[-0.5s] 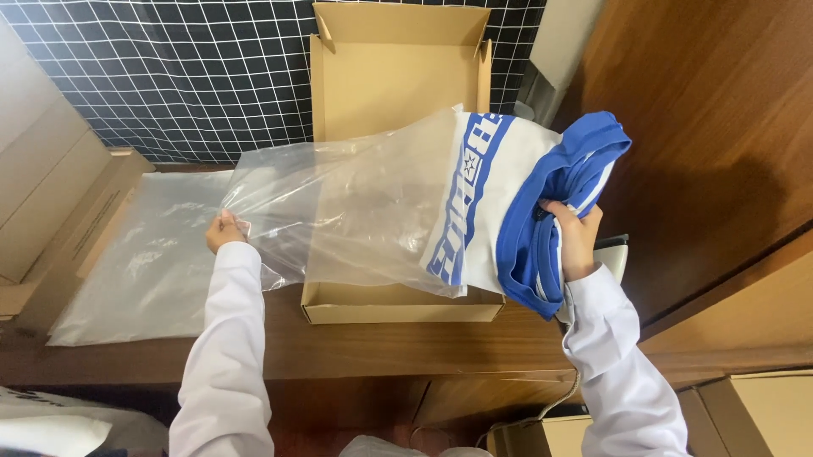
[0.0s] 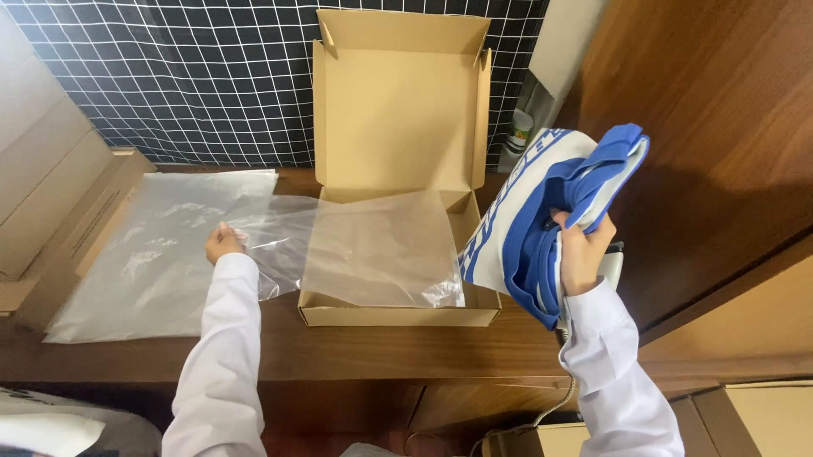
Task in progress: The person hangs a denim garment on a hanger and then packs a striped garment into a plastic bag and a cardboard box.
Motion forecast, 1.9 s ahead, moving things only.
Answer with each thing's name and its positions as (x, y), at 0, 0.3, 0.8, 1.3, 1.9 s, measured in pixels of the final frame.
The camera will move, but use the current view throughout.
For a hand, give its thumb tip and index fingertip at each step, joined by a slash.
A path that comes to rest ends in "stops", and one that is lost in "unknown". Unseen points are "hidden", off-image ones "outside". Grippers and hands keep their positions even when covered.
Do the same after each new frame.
blue and white printed jersey: (549, 218) (536, 219) (566, 226) (508, 249) (430, 333)
clear plastic bag: (349, 248) (340, 257) (333, 251) (326, 245) (284, 267)
left hand: (224, 226)/(231, 228) (229, 230)/(227, 230) (209, 240)/(211, 241) (235, 228)/(216, 223) (371, 294)/(349, 241)
right hand: (550, 212)/(566, 193) (542, 207)/(555, 191) (587, 217)/(591, 199) (534, 224)/(533, 215) (423, 302)/(419, 276)

